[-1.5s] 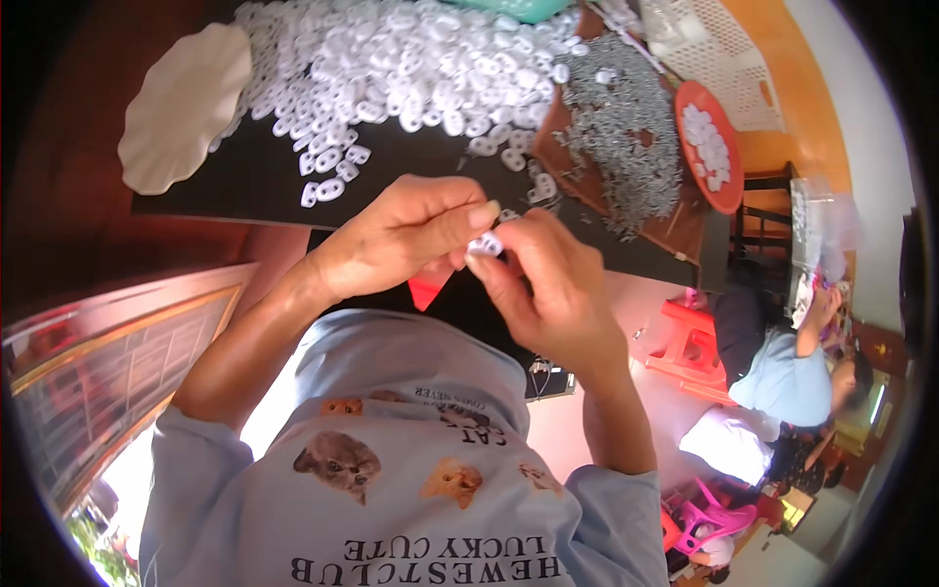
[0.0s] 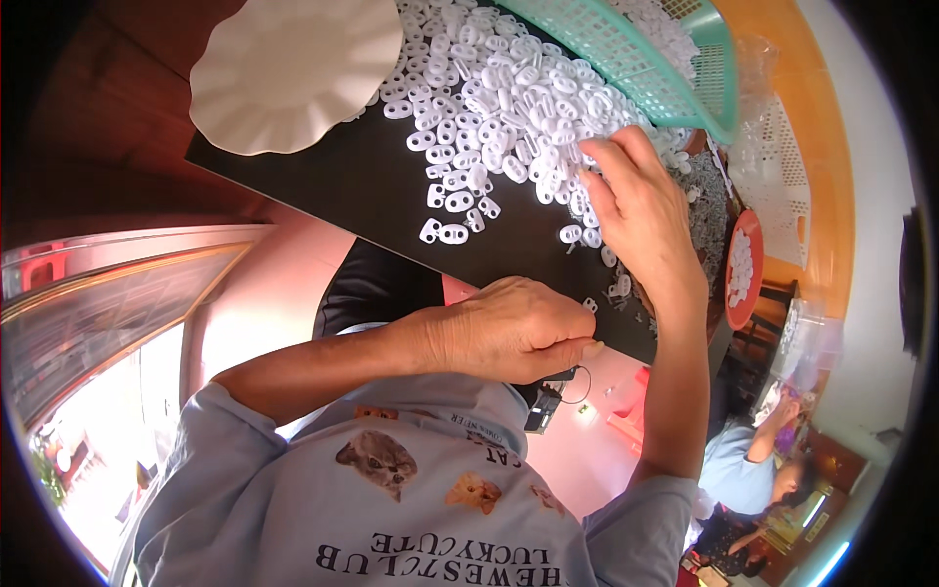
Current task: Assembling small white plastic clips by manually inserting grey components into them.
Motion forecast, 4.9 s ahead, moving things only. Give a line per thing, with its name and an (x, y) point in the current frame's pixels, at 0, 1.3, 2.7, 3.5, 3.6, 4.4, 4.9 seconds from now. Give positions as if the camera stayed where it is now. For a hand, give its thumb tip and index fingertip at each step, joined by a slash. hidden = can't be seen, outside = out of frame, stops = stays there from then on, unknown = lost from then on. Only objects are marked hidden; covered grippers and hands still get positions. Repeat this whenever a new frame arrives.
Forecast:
white plastic clip: hidden hidden (579, 309) (574, 349) (572, 356) (598, 350) (598, 341)
left hand: (591, 352)/(552, 345) (589, 349)/(560, 345) (575, 324)/(572, 318) (573, 349)/(550, 359) (572, 351)/(548, 363) (600, 357)/(576, 364) (598, 337)/(580, 339)
right hand: (597, 176)/(593, 150) (610, 200)/(618, 198) (591, 311)/(601, 315) (597, 350)/(584, 349) (602, 349)/(587, 348) (603, 351)/(596, 348) (596, 346)/(592, 344)

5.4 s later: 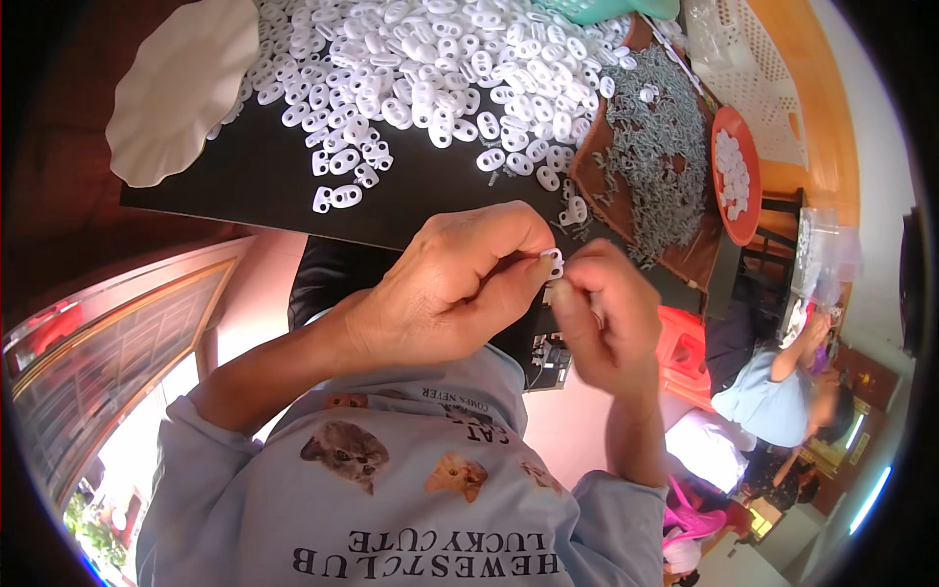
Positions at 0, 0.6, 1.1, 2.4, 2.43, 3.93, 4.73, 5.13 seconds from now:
white plastic clip: (553, 264) (540, 255) (542, 253) (537, 235) stops
small grey spring: hidden hidden (675, 171) (539, 174) (536, 173) (552, 181) (537, 181) (539, 180)
left hand: (533, 265)/(529, 266) (525, 257)/(515, 264) (521, 266)/(520, 259) (524, 238)/(524, 241) stops
right hand: (572, 275)/(571, 277) (659, 185)/(664, 180) (681, 183)/(686, 177) (549, 190)/(551, 176) (546, 190)/(548, 175) (557, 199)/(556, 174) (549, 201)/(547, 173) (548, 200)/(550, 179)

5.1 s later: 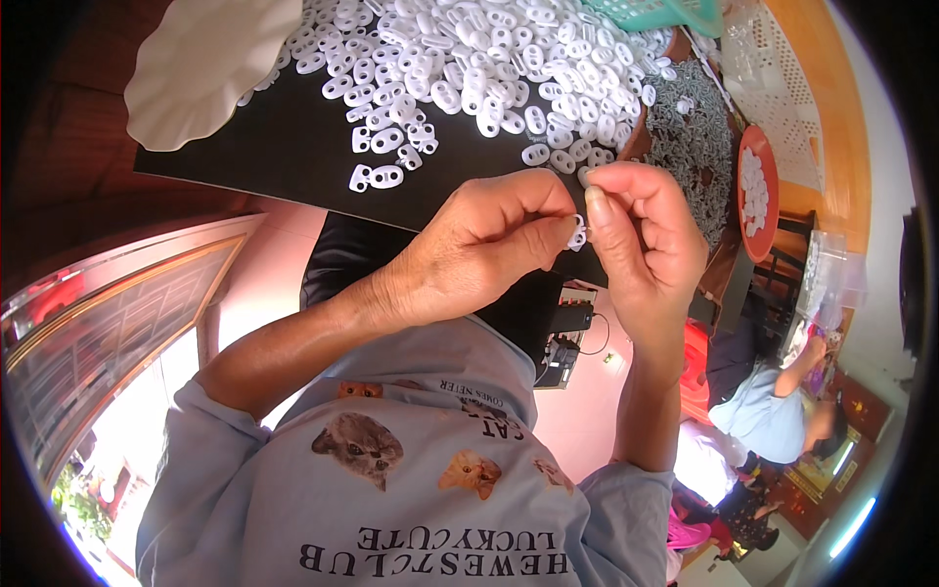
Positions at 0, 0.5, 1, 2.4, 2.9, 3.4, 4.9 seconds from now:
right hand: (593, 199)/(596, 179) (578, 201)/(580, 178) (578, 201)/(580, 235) (593, 211)/(583, 212) (592, 211)/(584, 213) (581, 213)/(590, 229) (585, 226)/(588, 229)

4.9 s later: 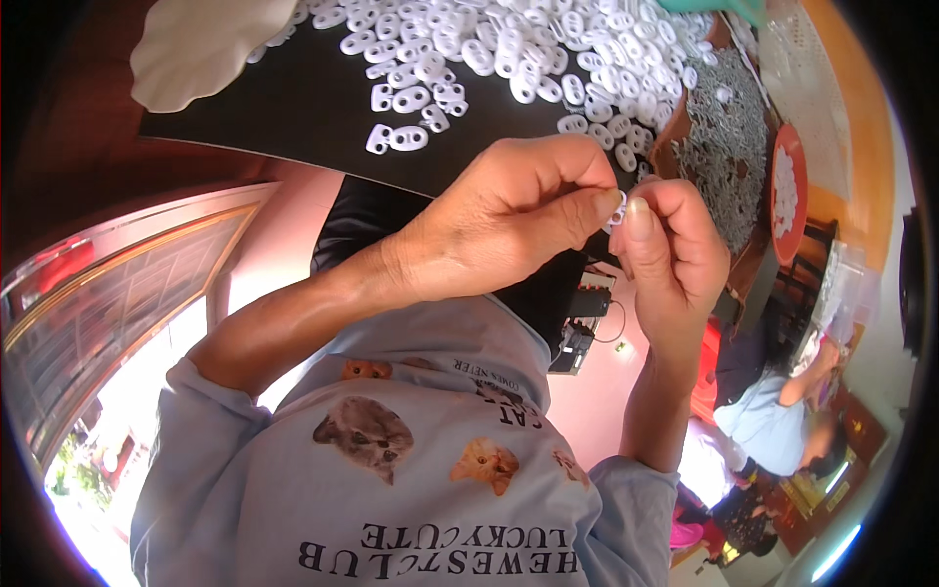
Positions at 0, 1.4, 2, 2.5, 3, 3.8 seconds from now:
left hand: (615, 202)/(604, 218) (607, 196)/(599, 219) (602, 201)/(596, 224) (594, 187)/(584, 209) (599, 187)/(595, 208) (602, 186)/(592, 212)

